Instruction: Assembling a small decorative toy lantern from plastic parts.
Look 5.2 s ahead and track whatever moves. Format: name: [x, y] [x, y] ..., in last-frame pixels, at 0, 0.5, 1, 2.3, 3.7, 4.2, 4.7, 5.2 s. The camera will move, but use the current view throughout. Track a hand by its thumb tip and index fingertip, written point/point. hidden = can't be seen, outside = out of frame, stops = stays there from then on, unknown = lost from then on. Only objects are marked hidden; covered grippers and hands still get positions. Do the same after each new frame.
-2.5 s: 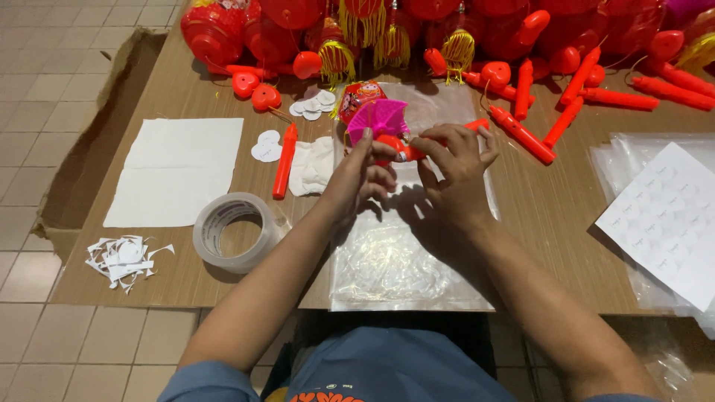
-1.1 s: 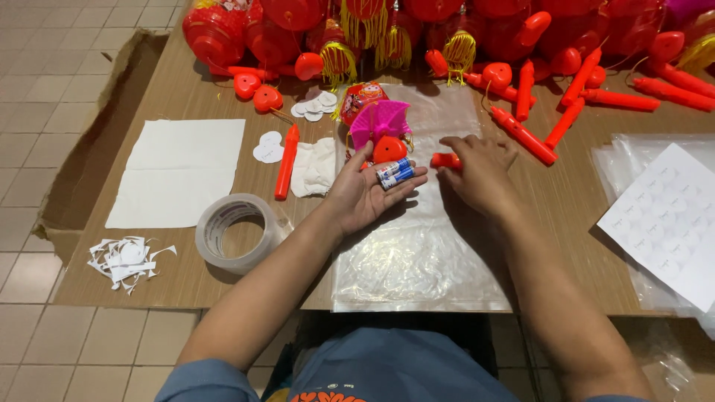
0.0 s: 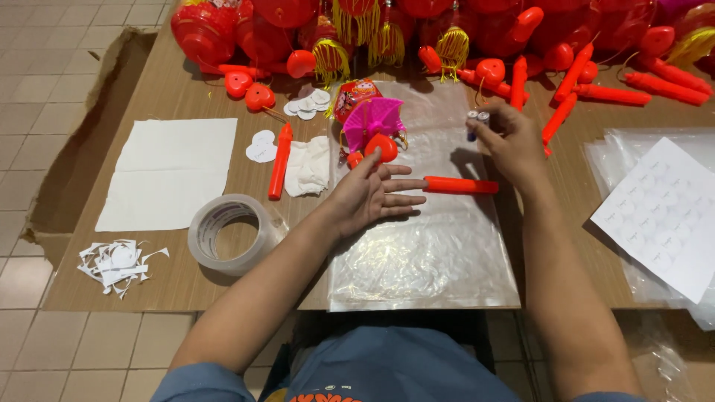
red plastic lantern handle: [461, 185] [461, 185] [461, 185] [461, 185] [407, 181] [404, 177] [404, 166] [404, 167]
pair of blue and silver batteries: [477, 124] [508, 128] [513, 130] hidden [505, 132] stops
red plastic heart piece: [382, 147] [382, 147] [382, 147] [382, 147] [383, 117] [375, 116] [372, 115] [369, 111]
left hand: [381, 148]/[412, 172] [377, 146]/[410, 168] [376, 145]/[411, 168] [357, 177]/[361, 167] [374, 134]/[381, 141] [381, 136]/[389, 132] [381, 138]/[383, 138] [378, 132]/[386, 129]
right hand: [469, 126]/[474, 109] [500, 123]/[512, 114] [503, 127]/[528, 117] [481, 142]/[500, 130] [402, 199]/[401, 180] [397, 191]/[401, 171] [401, 184]/[408, 165] [402, 168]/[395, 161]

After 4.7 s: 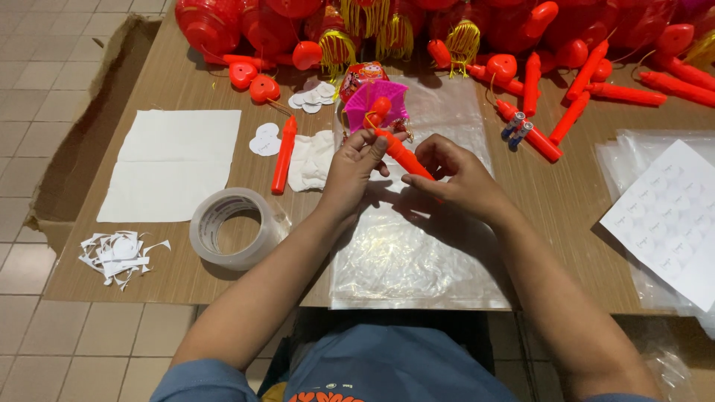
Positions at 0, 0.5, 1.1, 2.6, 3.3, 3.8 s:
red plastic lantern handle: [411, 163] [411, 164] [410, 152] stops
red plastic heart piece: [379, 109] [376, 106] [375, 103] [364, 108] stops
left hand: [388, 133]/[390, 133] [385, 127]/[393, 124] [372, 128]/[381, 119] [369, 128]/[378, 118] stops
right hand: [407, 181]/[414, 162] [409, 165]/[402, 158] [417, 161]/[411, 159] [415, 172]/[427, 146] [429, 143]/[422, 163] [425, 152]/[415, 161]

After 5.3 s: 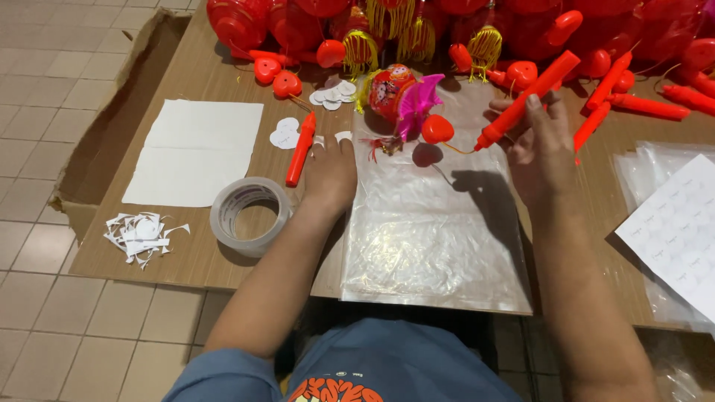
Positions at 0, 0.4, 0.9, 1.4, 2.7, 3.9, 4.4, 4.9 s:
red plastic lantern handle: [527, 100] [468, 115] [448, 168] [444, 170] [439, 171] [443, 150] [456, 137] [427, 150]
red toy lantern with pink roof: [402, 98] [419, 117] [407, 109] stops
crumpled white wipe: [332, 145] [352, 128] [435, 149] [424, 171] [408, 176] [413, 165] [420, 161] [407, 159]
red plastic heart piece: [437, 130] [453, 163] hidden hidden hidden [469, 135] [457, 112] [391, 121]
left hand: [341, 163]/[342, 148] [344, 140]/[346, 127] [431, 173]/[434, 152] [429, 165]/[423, 152] [416, 155]/[393, 177] [432, 166]/[418, 173] [434, 160]/[427, 161] [419, 150]/[418, 149]
right hand: [535, 97]/[533, 94] [480, 121]/[475, 112] [437, 177]/[438, 147] [436, 186]/[437, 150] [431, 191]/[431, 156] [450, 158]/[460, 121] [444, 142]/[440, 133] [421, 175]/[414, 154]

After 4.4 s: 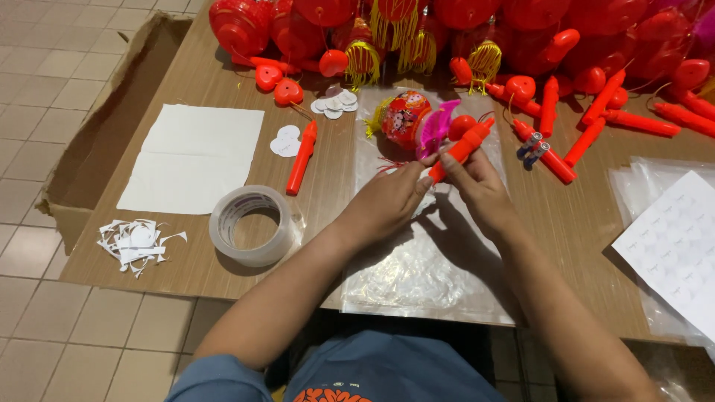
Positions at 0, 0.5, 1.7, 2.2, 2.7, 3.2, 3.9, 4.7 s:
red plastic lantern handle: [459, 152] [429, 164] [434, 189] [423, 179] [418, 175] [429, 178] [473, 150] [440, 180]
red plastic heart piece: [461, 127] [395, 135] [403, 177] stops
left hand: [439, 174]/[430, 175] [423, 164]/[421, 162] [428, 178]/[407, 169] [417, 162]/[394, 167] [408, 155]/[385, 163] [391, 138]/[373, 147] [425, 166]/[420, 163] [426, 169]/[423, 160]
right hand: [448, 156]/[443, 147] [424, 188]/[416, 167] [425, 192]/[420, 185] [429, 188]/[425, 181] [436, 181]/[425, 182] [429, 192]/[430, 169] [461, 144]/[455, 141] [425, 187]/[431, 168]

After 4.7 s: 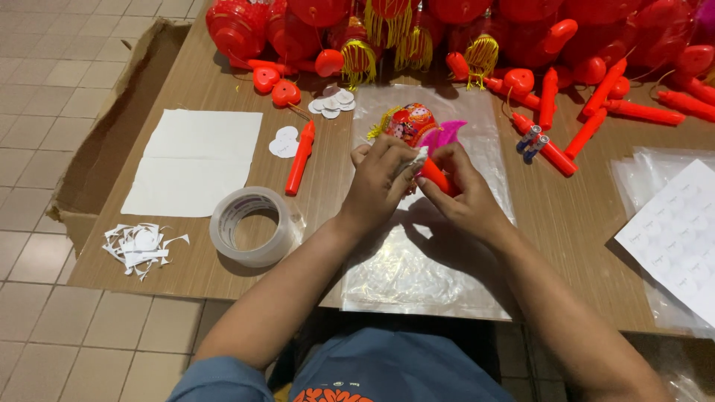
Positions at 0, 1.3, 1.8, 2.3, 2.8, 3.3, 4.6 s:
red plastic lantern handle: [437, 176] [433, 148] [440, 149] [434, 168] [433, 204] [440, 207] hidden
crumpled white wipe: [417, 161] [384, 134] [385, 142] [385, 145] [366, 123] [365, 120] [438, 160]
red plastic heart piece: [390, 174] [390, 174] [390, 174] [390, 174] [390, 174] [390, 174] [442, 163]
left hand: [422, 166]/[419, 157] [392, 139]/[392, 123] [397, 144]/[395, 145] [398, 138]/[391, 152] [364, 125]/[365, 129] [359, 122]/[368, 127] [434, 180]/[446, 147]
right hand: [422, 183]/[427, 164] [459, 152]/[462, 140] [464, 140]/[457, 151] [436, 189]/[441, 167] [439, 213]/[428, 192] [417, 204]/[431, 185] [463, 155]/[447, 134]

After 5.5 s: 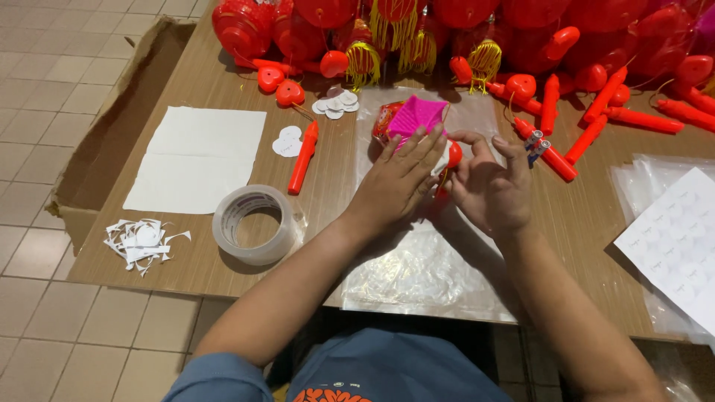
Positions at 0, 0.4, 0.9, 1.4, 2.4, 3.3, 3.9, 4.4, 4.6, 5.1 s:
crumpled white wipe: [440, 159] [439, 157] [413, 136] [434, 168] [419, 158] [436, 170] [429, 167] [438, 173] [432, 166] [428, 163]
red plastic heart piece: [451, 154] [442, 171] [436, 165] [443, 176] [431, 171] [434, 187] [427, 186] [435, 180] [438, 177] [440, 170]
left hand: [440, 179]/[450, 141] [438, 175]/[447, 140] [407, 152]/[416, 121] [437, 194]/[436, 171] [422, 170]/[419, 165] [432, 184]/[432, 177] [427, 177]/[427, 173] [437, 189]/[433, 183] [427, 180]/[426, 173] [425, 177]/[424, 168]
right hand: [502, 148]/[459, 142] [464, 168]/[444, 148] [432, 183]/[433, 149] [430, 196]/[447, 143] [425, 195]/[446, 143] [420, 203]/[434, 153] [417, 204]/[434, 154] [423, 199]/[440, 147] [421, 194]/[445, 141] [422, 189]/[445, 145]

